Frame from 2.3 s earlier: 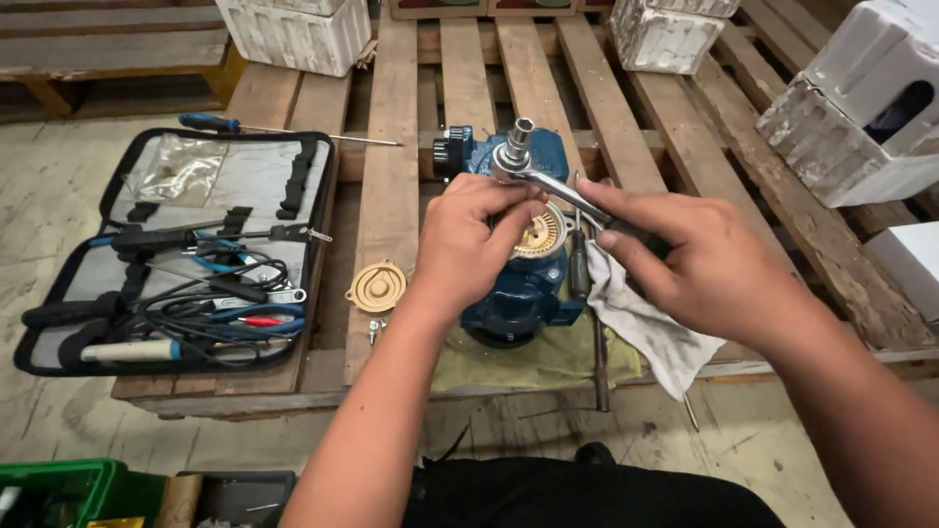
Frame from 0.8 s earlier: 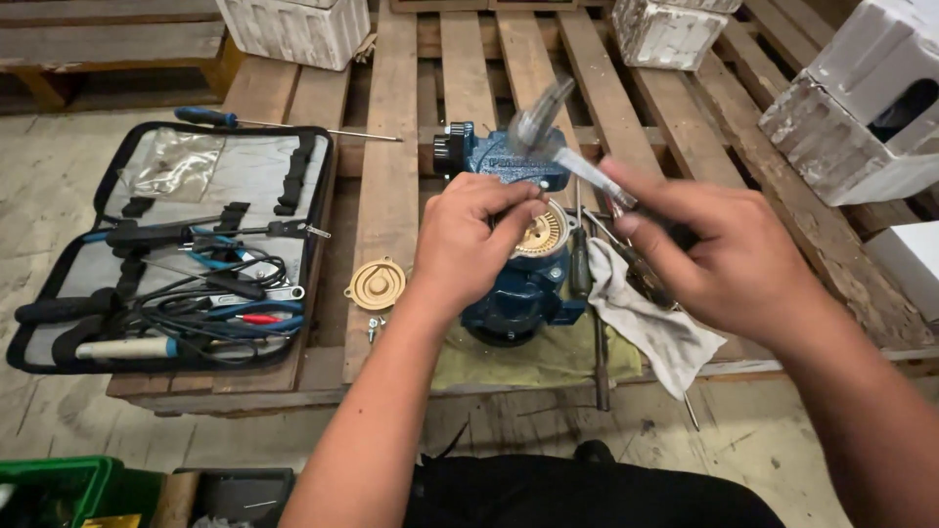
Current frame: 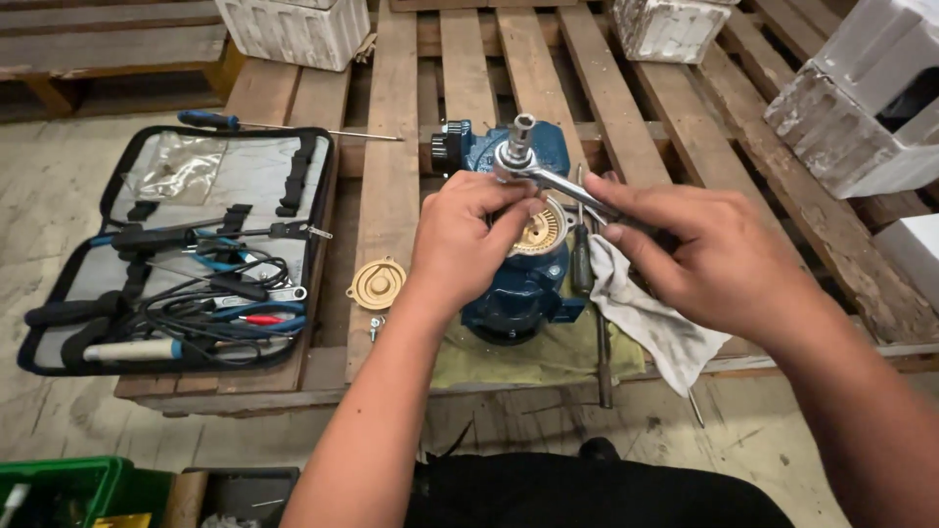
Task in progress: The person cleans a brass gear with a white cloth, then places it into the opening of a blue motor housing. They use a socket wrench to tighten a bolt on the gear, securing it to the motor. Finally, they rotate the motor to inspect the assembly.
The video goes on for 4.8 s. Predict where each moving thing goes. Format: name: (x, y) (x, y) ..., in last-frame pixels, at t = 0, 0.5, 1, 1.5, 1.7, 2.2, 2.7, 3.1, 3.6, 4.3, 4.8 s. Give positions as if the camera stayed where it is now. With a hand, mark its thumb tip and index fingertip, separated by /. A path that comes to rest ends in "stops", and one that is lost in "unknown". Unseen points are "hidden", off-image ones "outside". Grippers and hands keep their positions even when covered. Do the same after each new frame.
chrome ratchet socket wrench: (578, 194) (602, 178) (602, 182) (596, 189) (592, 186) (589, 190) (574, 198) (578, 175) (571, 196) (673, 238) (675, 245)
right hand: (612, 237)/(585, 185) (630, 227)/(616, 166) (628, 232)/(615, 171) (628, 238)/(607, 178) (621, 238)/(602, 173) (616, 243)/(595, 176) (614, 244)/(579, 186) (607, 228)/(584, 165) (610, 245)/(572, 190) (688, 284)/(690, 233) (691, 294)/(694, 243)

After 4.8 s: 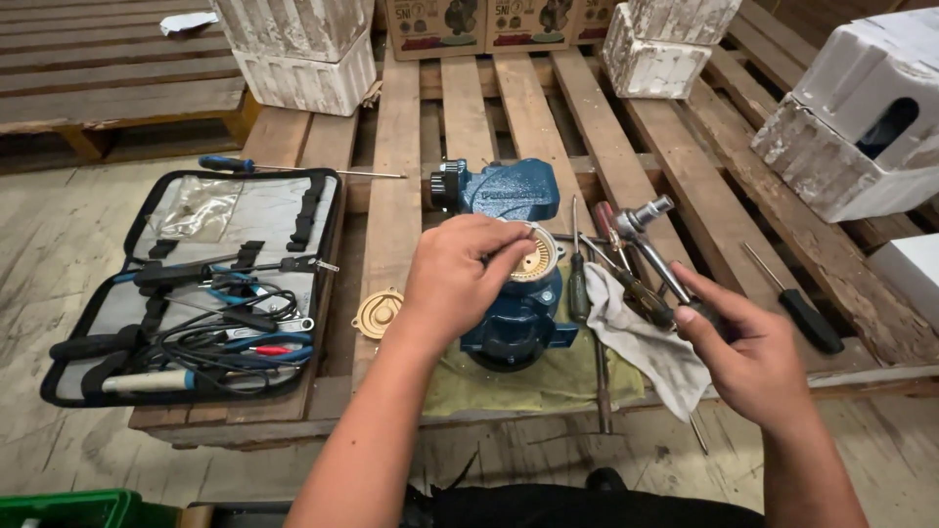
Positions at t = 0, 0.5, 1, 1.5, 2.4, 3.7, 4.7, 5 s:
chrome ratchet socket wrench: (663, 271) (567, 224) (634, 222) (725, 285) (711, 299) stops
blue water pump motor: (511, 287) (511, 287) (511, 287) (511, 287) (511, 287) (503, 263) (495, 232) (490, 244)
left hand: (531, 243)/(530, 237) (527, 243)/(529, 232) (525, 241)/(530, 239) (638, 394)/(634, 374) (623, 362)/(624, 364) (501, 340)/(473, 290) (487, 340)/(469, 321) (457, 331)/(467, 335)
right hand: (680, 318)/(680, 269) (586, 265)/(568, 208) (646, 262)/(639, 206) (724, 313)/(726, 289) (711, 328)/(721, 309) (511, 257)/(510, 252) (524, 130)/(530, 159) (551, 141)/(524, 158)

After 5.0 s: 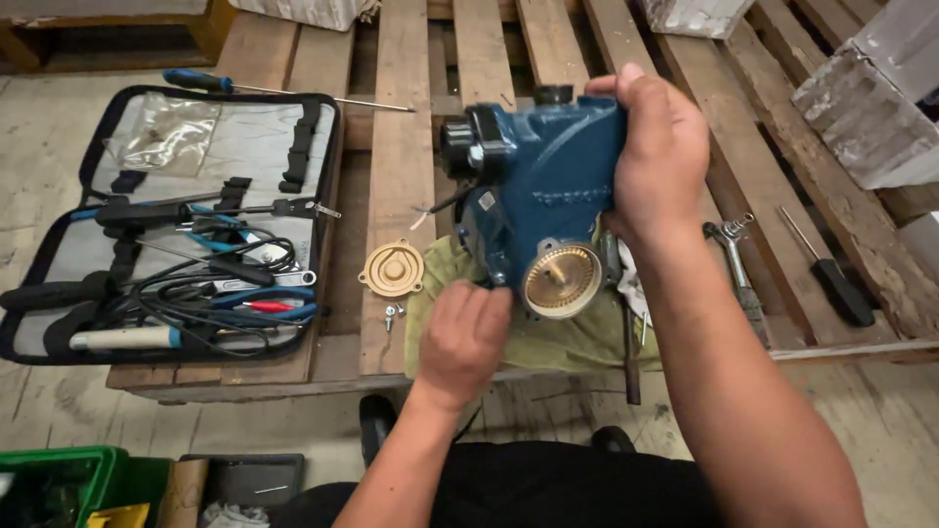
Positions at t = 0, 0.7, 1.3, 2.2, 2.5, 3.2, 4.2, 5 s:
blue water pump motor: (538, 198) (550, 208) (558, 207) (574, 194) (577, 207) (560, 181) (553, 169) (549, 167)
long flathead screwdriver with dark green handle: (617, 218) (617, 218) (617, 218) (617, 218) (603, 241) (727, 232) (630, 239) (636, 269)
left hand: (493, 296)/(503, 300) (511, 281)/(506, 282) (579, 273)/(521, 188) (586, 240)/(520, 188) (590, 232)/(558, 173) (595, 221)/(609, 140) (583, 206)/(591, 124) (587, 209)/(595, 125)
right hand: (636, 72)/(591, 93) (646, 169)/(608, 156) (652, 171)/(614, 165) (595, 259)/(629, 240) (598, 278)/(622, 251) (665, 244)/(668, 237) (575, 246)/(576, 265) (602, 253)/(599, 255)

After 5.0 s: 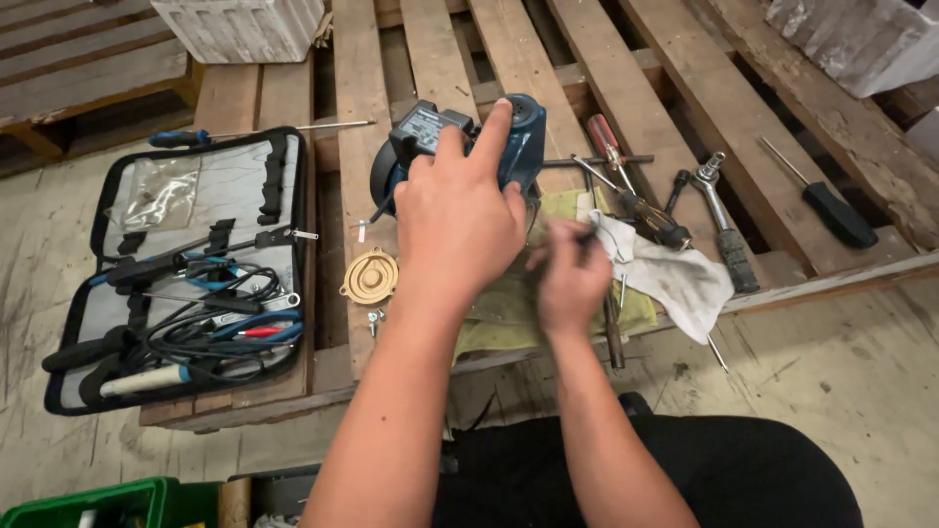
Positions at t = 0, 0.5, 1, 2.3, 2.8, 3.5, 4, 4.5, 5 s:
blue water pump motor: (467, 154) (463, 156) (463, 154) (461, 156) (462, 155) (463, 155) (466, 152) (490, 153) (482, 153)
long flathead screwdriver with dark green handle: (587, 235) (604, 268) (581, 222) (557, 205) (556, 206) stops
left hand: (513, 187)/(501, 103) (514, 188)/(498, 107) (513, 185)/(499, 104) (510, 193)/(499, 111) (509, 193)/(498, 111) (514, 187)/(500, 107) (515, 184)/(503, 103) (515, 192)/(509, 109) (516, 192)/(471, 102)
right hand: (556, 225)/(555, 227) (601, 251)/(543, 285) (550, 224)/(549, 232) (521, 222)/(517, 247) (526, 223)/(520, 257) (520, 220)/(537, 255) (528, 224)/(543, 254) (521, 223)/(529, 242) (531, 216)/(531, 236)

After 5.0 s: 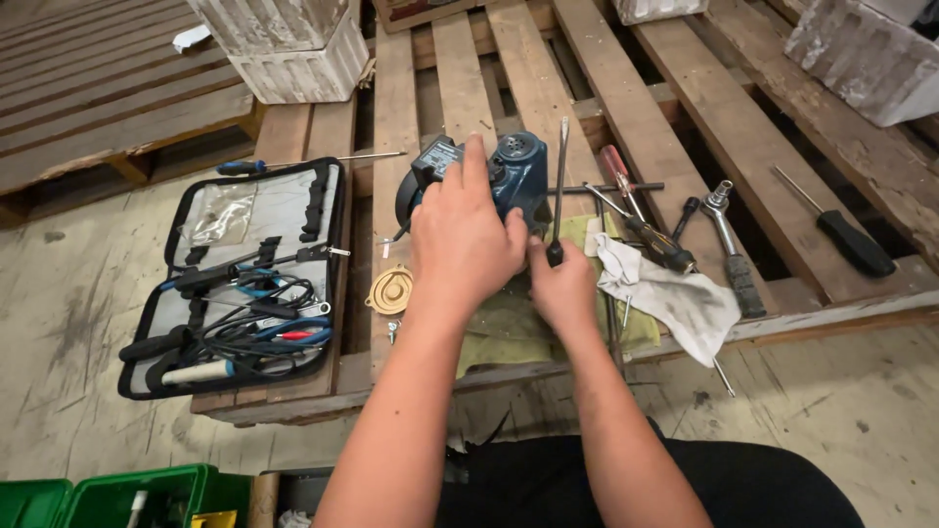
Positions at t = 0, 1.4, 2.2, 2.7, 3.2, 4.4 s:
blue water pump motor: (484, 183) (481, 201) (486, 217) (489, 229) (496, 218) (498, 218)
long flathead screwdriver with dark green handle: (556, 232) (556, 236) (620, 222) (611, 228) (628, 218) (553, 165)
left hand: (515, 218)/(475, 141) (498, 242)/(455, 176) (478, 261)/(455, 199) (483, 286)/(469, 218) (483, 251)/(465, 190) (460, 256)/(449, 201)
right hand: (539, 240)/(540, 259) (519, 259)/(525, 270) (623, 251)/(627, 221) (630, 262)/(623, 237) (639, 267)/(640, 245) (551, 201)/(563, 208)

